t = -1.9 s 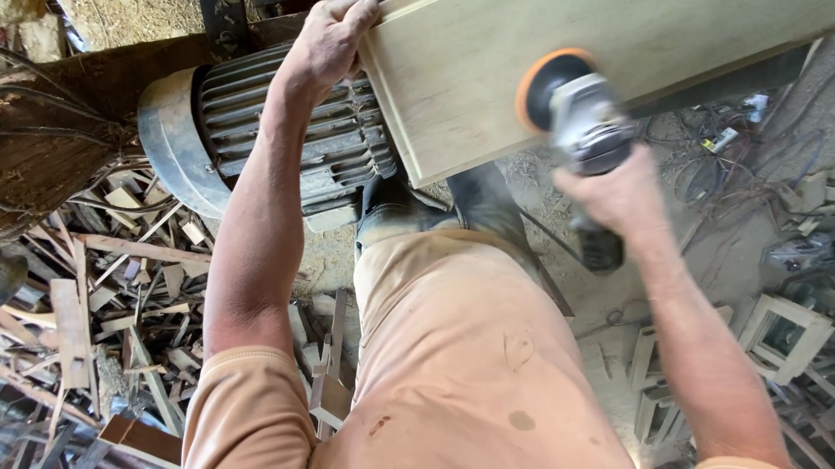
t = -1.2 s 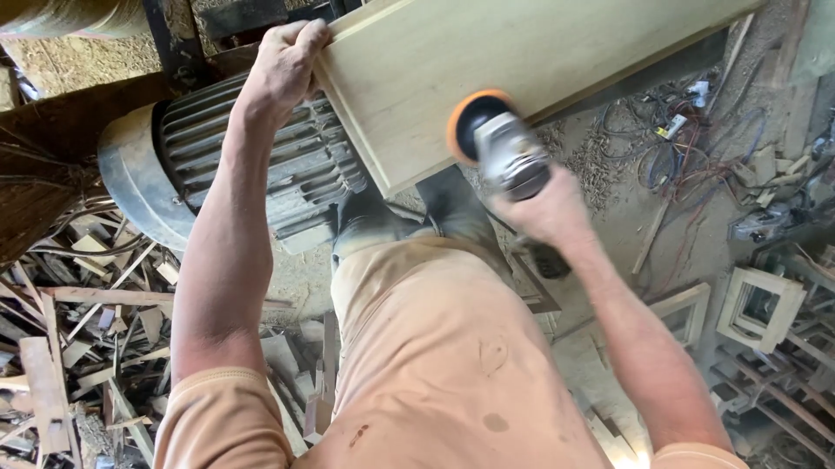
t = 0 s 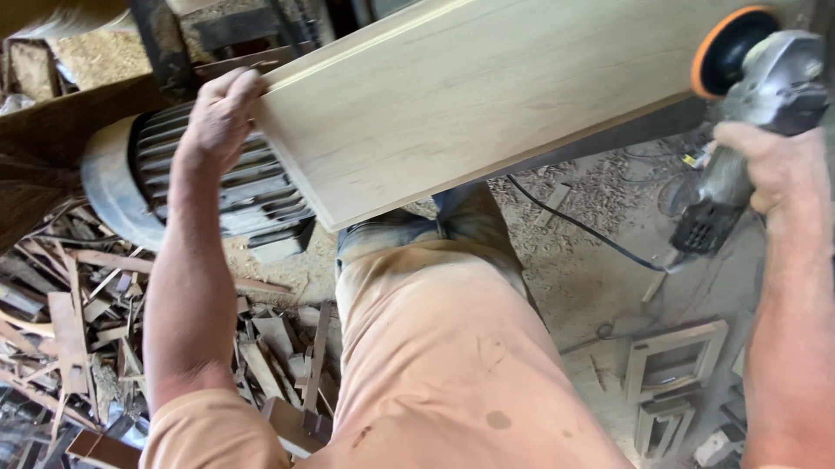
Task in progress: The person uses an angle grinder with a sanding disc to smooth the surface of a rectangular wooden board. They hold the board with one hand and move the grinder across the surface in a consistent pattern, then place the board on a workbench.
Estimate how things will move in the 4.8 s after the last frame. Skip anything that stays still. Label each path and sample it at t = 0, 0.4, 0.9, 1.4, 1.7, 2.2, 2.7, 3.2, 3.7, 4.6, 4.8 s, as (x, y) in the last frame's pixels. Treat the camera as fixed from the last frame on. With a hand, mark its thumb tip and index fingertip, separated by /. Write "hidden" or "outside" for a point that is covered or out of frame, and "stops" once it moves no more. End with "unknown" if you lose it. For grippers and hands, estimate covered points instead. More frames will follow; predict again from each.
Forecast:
angle grinder with orange sanding disc: (763, 111) (519, 184) (371, 242) (487, 183) (635, 131) (820, 59) (592, 121) (361, 193) (631, 110) (646, 258) (595, 246)
pale wooden board with one curved end: (502, 89) (488, 97) (473, 103) (500, 94) (510, 84) (520, 67) (511, 70) (491, 75) (498, 75) (408, 105) (421, 115)
left hand: (261, 79)/(258, 103) (258, 76)/(270, 95) (256, 76)/(273, 95) (248, 73)/(266, 73) (269, 91)/(238, 80) (261, 85)/(232, 76) (217, 105)/(234, 66) (201, 109)/(246, 67) (246, 126)/(265, 103) (177, 132)/(122, 96) (315, 118)/(279, 102)
right hand: (712, 132)/(729, 126) (488, 216)/(510, 203) (358, 274)/(390, 245) (456, 217)/(487, 208) (585, 167)/(621, 150) (758, 99)/(776, 71) (563, 164)/(579, 151) (365, 233)/(404, 198) (577, 158)/(603, 135) (610, 286)/(625, 272) (575, 283)/(596, 262)

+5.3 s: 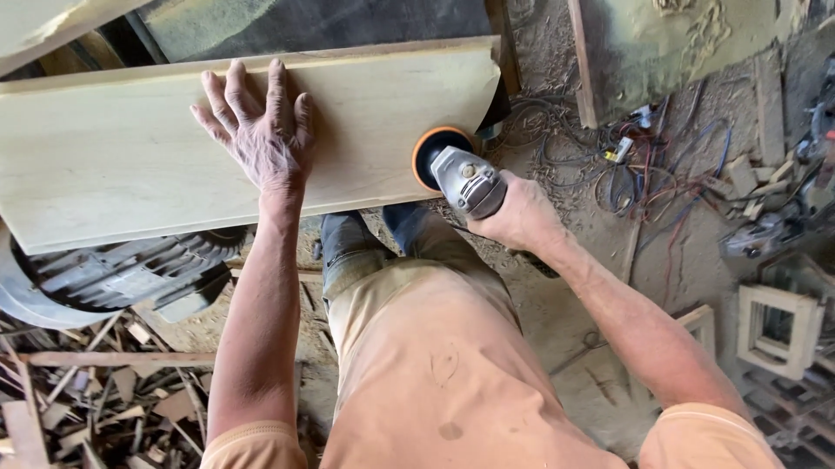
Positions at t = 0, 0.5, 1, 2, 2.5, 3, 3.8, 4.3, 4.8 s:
angle grinder with orange sanding disc: (471, 186) (539, 77) (519, 128) (534, 98) (499, 120) (463, 188) (484, 99) (425, 201) (527, 109)
pale wooden board with one curved end: (245, 141) (211, 137) (224, 137) (223, 138) (230, 140) (211, 143) (213, 140) (220, 141) (227, 129)
left hand: (303, 92)/(278, 61) (304, 86)/(278, 55) (304, 85)/(279, 54) (303, 84)/(277, 54) (301, 86)/(279, 56) (297, 84)/(274, 51) (284, 77)/(275, 55) (281, 82)/(263, 60) (273, 66)/(264, 49)
right hand: (468, 218)/(493, 191) (525, 117)/(537, 105) (506, 168)/(519, 144) (519, 138)/(528, 115) (488, 160)/(505, 133) (454, 220)/(474, 197) (467, 142)/(479, 124) (416, 235)/(435, 208) (507, 145)/(515, 127)

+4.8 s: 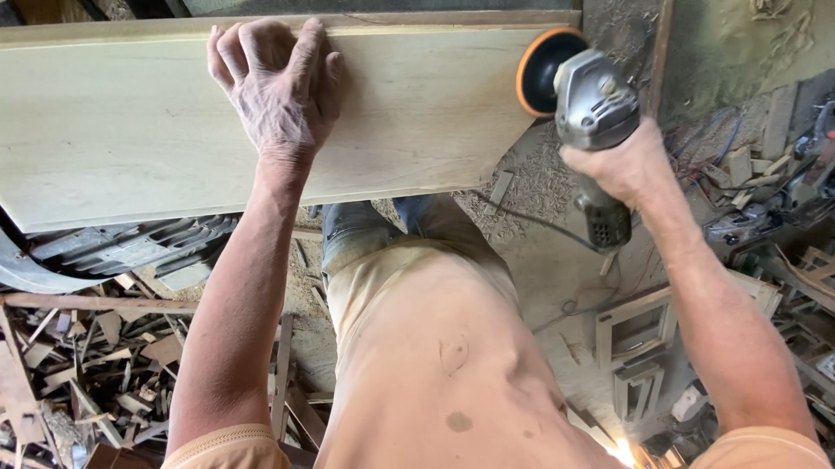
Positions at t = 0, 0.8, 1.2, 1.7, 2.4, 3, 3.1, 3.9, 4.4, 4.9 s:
angle grinder with orange sanding disc: (596, 117) (547, 163) (566, 150) (590, 122) (573, 116) (553, 154) (558, 155) (595, 109) (591, 109) (487, 199)
pale wooden board with one curved end: (267, 115) (278, 118) (278, 116) (292, 115) (288, 115) (288, 113) (292, 116) (298, 112) (304, 111) (279, 114)
left hand: (330, 47)/(318, 22) (331, 49)/(319, 28) (329, 49)/(324, 24) (334, 48)/(321, 29) (336, 47)/(323, 25) (336, 48)/(321, 26) (335, 49)/(320, 30) (339, 45)/(327, 22) (341, 44)/(326, 20) (328, 51)/(305, 39)
right hand: (568, 155)/(577, 134) (522, 201)/(544, 187) (537, 189)/(550, 171) (557, 160)/(568, 142) (549, 159)/(566, 134) (526, 191)/(542, 181) (530, 191)/(549, 183) (571, 148)/(585, 124) (568, 151)/(583, 126) (466, 230)/(490, 210)

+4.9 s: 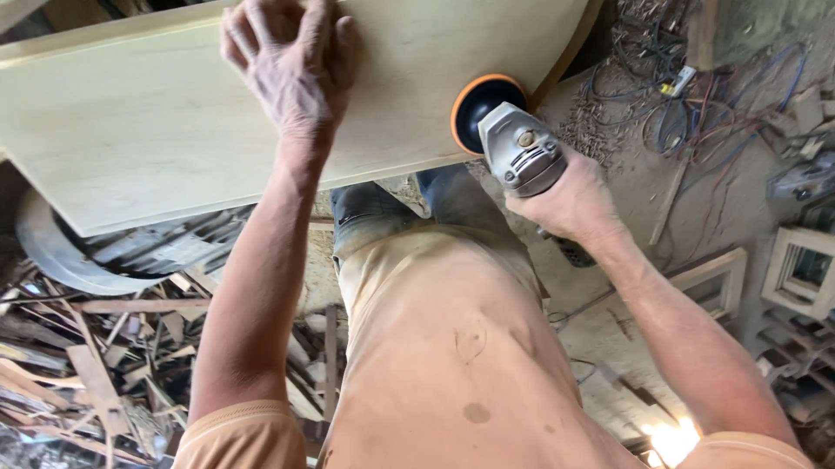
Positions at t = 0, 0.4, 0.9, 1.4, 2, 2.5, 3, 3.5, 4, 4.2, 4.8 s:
angle grinder with orange sanding disc: (524, 159) (411, 191) (614, 227) (591, 301) (580, 306) (462, 234) (443, 173) (572, 135) (402, 167) (302, 191) (547, 112)
pale wooden board with one curved end: (303, 94) (285, 102) (316, 90) (343, 87) (316, 78) (362, 83) (352, 97) (357, 89) stops
left hand: (345, 14)/(320, 6) (328, 11)/outside (343, 7)/outside (543, 224)/(577, 189) (118, 89)/outside (96, 133)/(103, 158) (101, 134)/(101, 155) (113, 146)/(73, 151) (113, 143)/(94, 151) (117, 146)/(93, 152) (125, 145)/(23, 127)
right hand: (504, 194)/(528, 172) (401, 223)/(430, 212) (581, 228)/(587, 226) (571, 290)/(580, 295) (554, 288)/(565, 296) (438, 272)/(464, 248) (416, 226)/(444, 208) (539, 161)/(549, 156) (381, 219)/(414, 196) (311, 241)/(341, 210) (492, 137)/(519, 136)

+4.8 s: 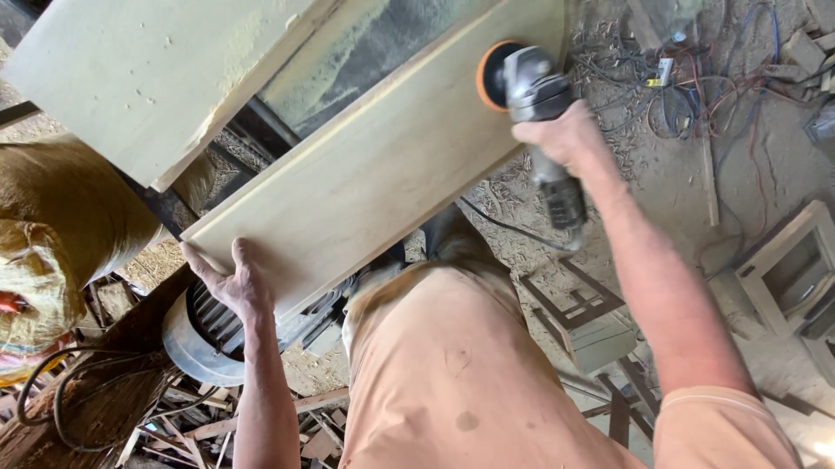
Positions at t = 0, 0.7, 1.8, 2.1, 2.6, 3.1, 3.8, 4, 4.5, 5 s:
angle grinder with orange sanding disc: (539, 107) (605, 11) (342, 180) (472, 98) (596, 7) (543, 62) (352, 197) (417, 145) (588, 43) (598, 38)
right hand: (504, 139)/(526, 133) (583, 42)/(592, 32) (357, 222)/(375, 203) (449, 147)/(476, 134) (569, 40)/(576, 29) (527, 98)/(529, 73) (370, 229)/(387, 211) (418, 194)/(439, 178) (564, 77)/(571, 66) (574, 70)/(581, 60)

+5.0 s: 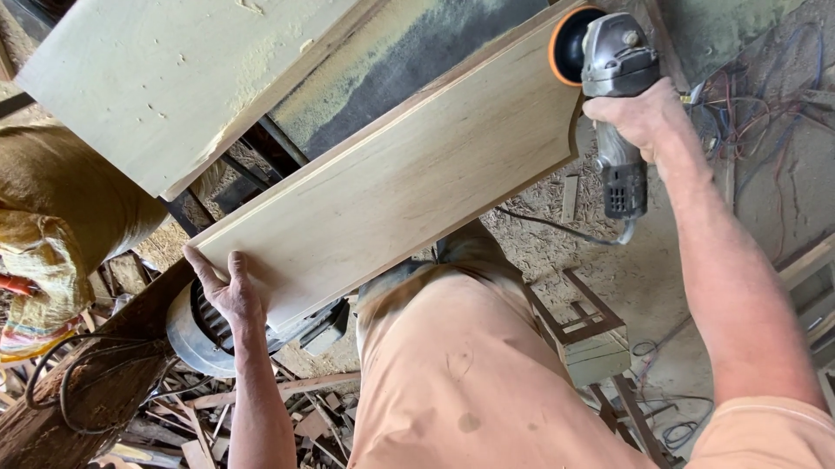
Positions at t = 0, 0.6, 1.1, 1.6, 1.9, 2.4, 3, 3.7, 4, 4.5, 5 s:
angle grinder with orange sanding disc: (617, 83) (527, 154) (391, 217) (564, 105) (620, 64) (472, 144) (453, 187) (595, 136) (585, 139) (451, 211) (421, 229)
pale wooden board with one curved end: (404, 175) (397, 182) (394, 176) (396, 185) (401, 181) (393, 179) (388, 184) stops
right hand: (589, 114)/(598, 103) (498, 191)/(519, 174) (398, 252)/(422, 227) (529, 143)/(547, 127) (592, 99)/(601, 78) (453, 190)/(477, 170) (440, 235)/(461, 214) (569, 164)/(575, 149) (562, 168)/(570, 154) (436, 254)/(461, 230) (420, 271)/(442, 244)

